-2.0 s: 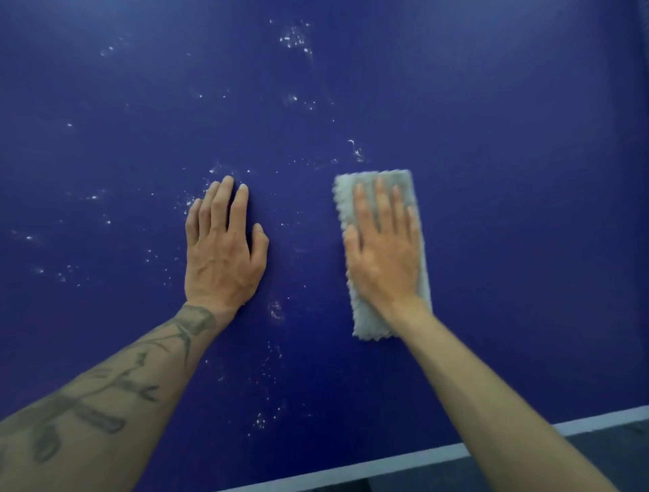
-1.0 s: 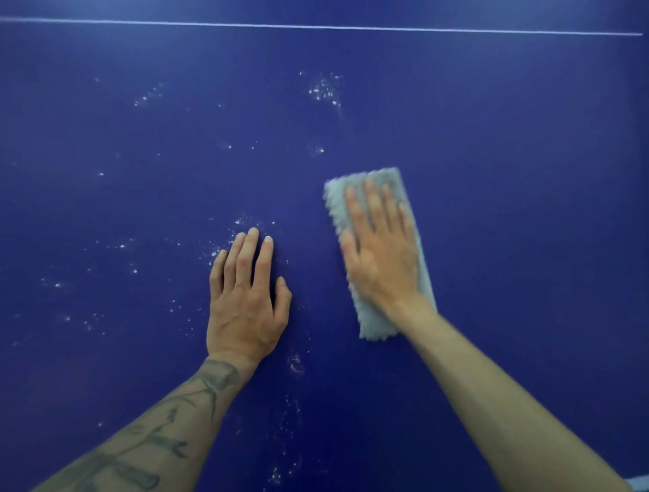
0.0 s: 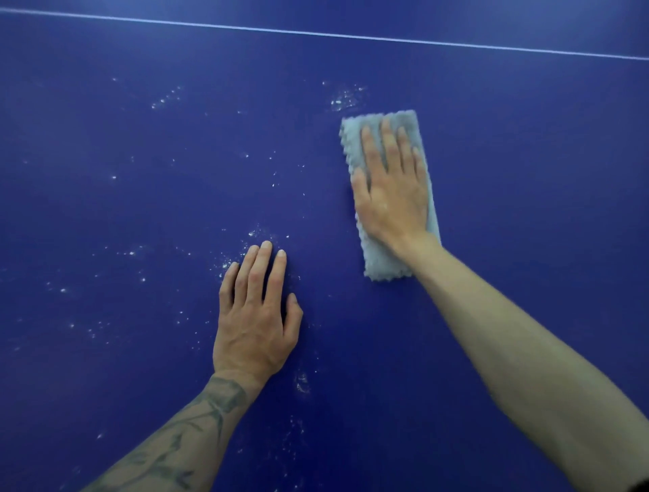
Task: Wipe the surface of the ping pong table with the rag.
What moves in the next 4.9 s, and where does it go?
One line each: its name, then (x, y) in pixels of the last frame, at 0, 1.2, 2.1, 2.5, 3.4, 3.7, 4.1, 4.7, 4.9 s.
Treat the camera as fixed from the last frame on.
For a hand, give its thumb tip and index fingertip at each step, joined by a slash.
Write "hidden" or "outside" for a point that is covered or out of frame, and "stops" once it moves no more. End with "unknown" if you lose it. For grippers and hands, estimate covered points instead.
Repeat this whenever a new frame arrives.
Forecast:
light blue-grey folded rag: (390, 195) (315, 143) (324, 136) (326, 140) (341, 258) (291, 257) (329, 255) (272, 301) (321, 338)
left hand: (283, 293)/(271, 252) (283, 293)/(272, 251) (221, 279)/(205, 240) (222, 280)/(206, 241) (221, 280)/(205, 240) (220, 282)/(201, 240) (211, 283)/(195, 241) (200, 353)/(182, 312) (201, 354)/(181, 313)
right hand: (361, 170)/(373, 124) (280, 116)/(286, 67) (296, 102)/(320, 61) (296, 109)/(309, 63) (309, 234)/(314, 189) (258, 230)/(268, 182) (300, 220)/(325, 176) (238, 279)/(249, 229) (290, 312)/(294, 264)

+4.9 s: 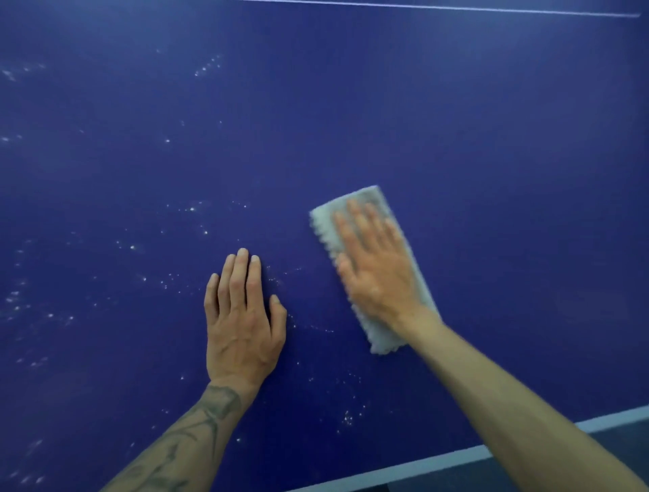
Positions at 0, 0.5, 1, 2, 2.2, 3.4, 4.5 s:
light blue-grey folded rag: (374, 269) (379, 289) (403, 336) (421, 390) (411, 341) (307, 439) (284, 446)
left hand: (265, 296)/(244, 259) (265, 296)/(244, 258) (265, 296)/(246, 260) (273, 386)/(259, 345) (271, 385)/(258, 346) (176, 386)/(165, 347) (139, 368)/(133, 326)
right hand: (343, 250)/(342, 206) (351, 267)/(355, 224) (372, 314)/(373, 271) (384, 366)/(391, 320) (385, 313)/(405, 270) (271, 418)/(280, 372) (256, 415)/(278, 371)

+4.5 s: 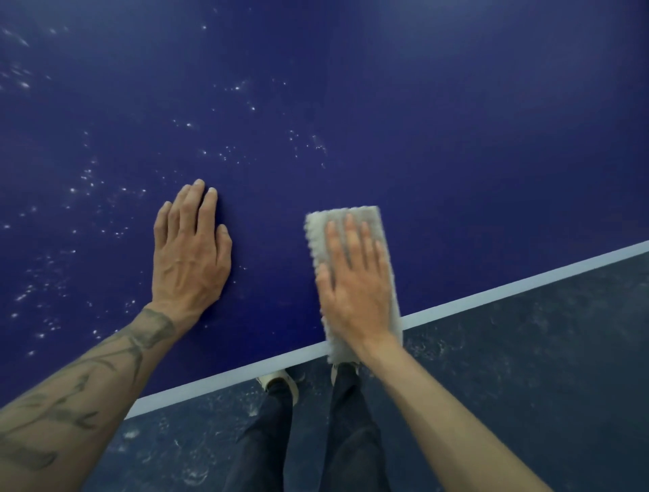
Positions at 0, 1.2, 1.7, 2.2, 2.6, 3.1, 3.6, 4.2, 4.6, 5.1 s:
light blue-grey folded rag: (355, 284) (305, 150) (297, 97) (280, 47) (290, 14) outside outside (204, 7) (243, 23) (232, 66)
left hand: (216, 224)/(204, 189) (188, 171)/(173, 139) (184, 113)/(165, 81) (184, 113)/(165, 81) (185, 115)/(165, 85) (186, 120)/(167, 89) (187, 120)/(168, 89) (186, 121)/(167, 87) (187, 119)/(170, 89) (134, 173)/(116, 144)
right hand: (324, 264)/(339, 221) (278, 118)/(299, 77) (268, 66)/(286, 25) (247, 17)/outside outside outside outside outside outside (194, 35)/outside

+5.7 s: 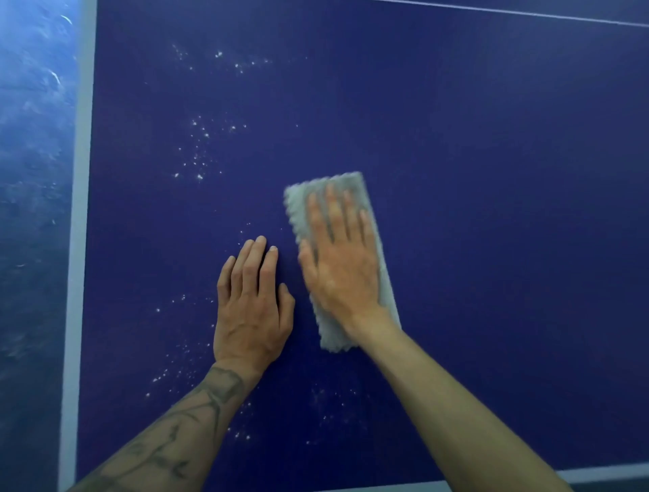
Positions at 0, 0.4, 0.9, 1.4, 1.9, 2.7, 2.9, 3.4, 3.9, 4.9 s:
light blue-grey folded rag: (341, 262) (382, 251) (365, 295) (361, 332) (362, 355) (448, 434) (397, 429) (379, 411) (330, 416) (288, 362)
left hand: (275, 283)/(264, 248) (275, 282)/(265, 249) (261, 355)/(256, 314) (262, 355)/(255, 316) (261, 357)/(255, 318) (249, 423)/(240, 380) (250, 422)/(241, 381) (249, 422)/(242, 380) (182, 393)/(177, 354) (161, 348)/(159, 308)
right hand: (312, 238)/(323, 192) (358, 220)/(383, 179) (338, 264)/(360, 218) (335, 301)/(358, 257) (335, 327)/(354, 282) (420, 402)/(446, 359) (367, 400)/(397, 357) (357, 382)/(389, 343) (309, 384)/(344, 347) (271, 327)/(305, 293)

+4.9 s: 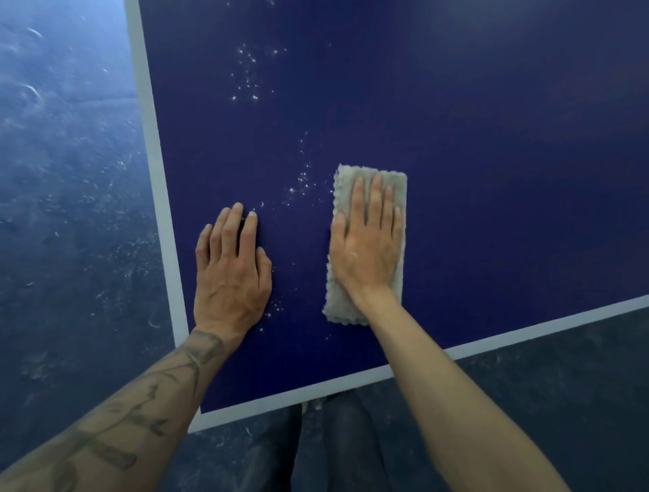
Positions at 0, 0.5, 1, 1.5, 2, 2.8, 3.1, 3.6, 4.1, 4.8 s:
light blue-grey folded rag: (366, 244) (354, 178) (358, 138) (358, 95) (344, 59) (314, 50) (276, 17) (259, 22) (223, 21) (256, 43)
left hand: (255, 247)/(244, 213) (242, 228)/(230, 194) (240, 145)/(223, 114) stops
right hand: (347, 215)/(371, 178) (333, 148)/(357, 110) (334, 110)/(353, 70) (335, 64)/(355, 26) (318, 29)/outside (282, 30)/outside outside outside (181, 5)/outside (216, 51)/(187, 17)

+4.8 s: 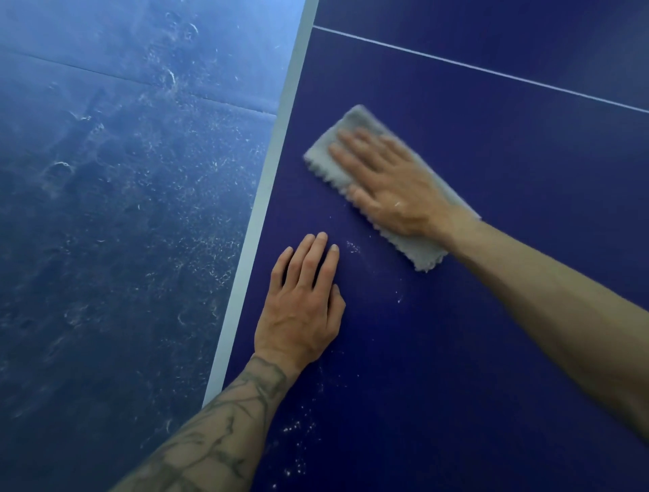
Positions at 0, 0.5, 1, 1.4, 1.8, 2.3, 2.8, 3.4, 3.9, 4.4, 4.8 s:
light blue-grey folded rag: (390, 188) (440, 274) (416, 292) (345, 230) (359, 203) (358, 215) (366, 311) (345, 402) (333, 471) (346, 362) (311, 361)
left hand: (328, 282)/(326, 244) (303, 298)/(302, 263) (287, 317)/(282, 281) (284, 318)/(282, 280) (284, 317)/(282, 279) (283, 317)/(282, 281) (253, 377)/(252, 343) (254, 380)/(253, 344) (254, 381)/(254, 347) (254, 379)/(255, 344) (226, 411)/(230, 386)
right hand: (347, 183)/(332, 141) (413, 243)/(428, 197) (393, 256)/(420, 214) (313, 206)/(327, 157) (327, 174)/(345, 126) (325, 189)/(339, 141) (334, 280)/(354, 232) (317, 376)/(329, 328) (316, 430)/(341, 387) (320, 328)/(347, 285) (266, 354)/(255, 304)

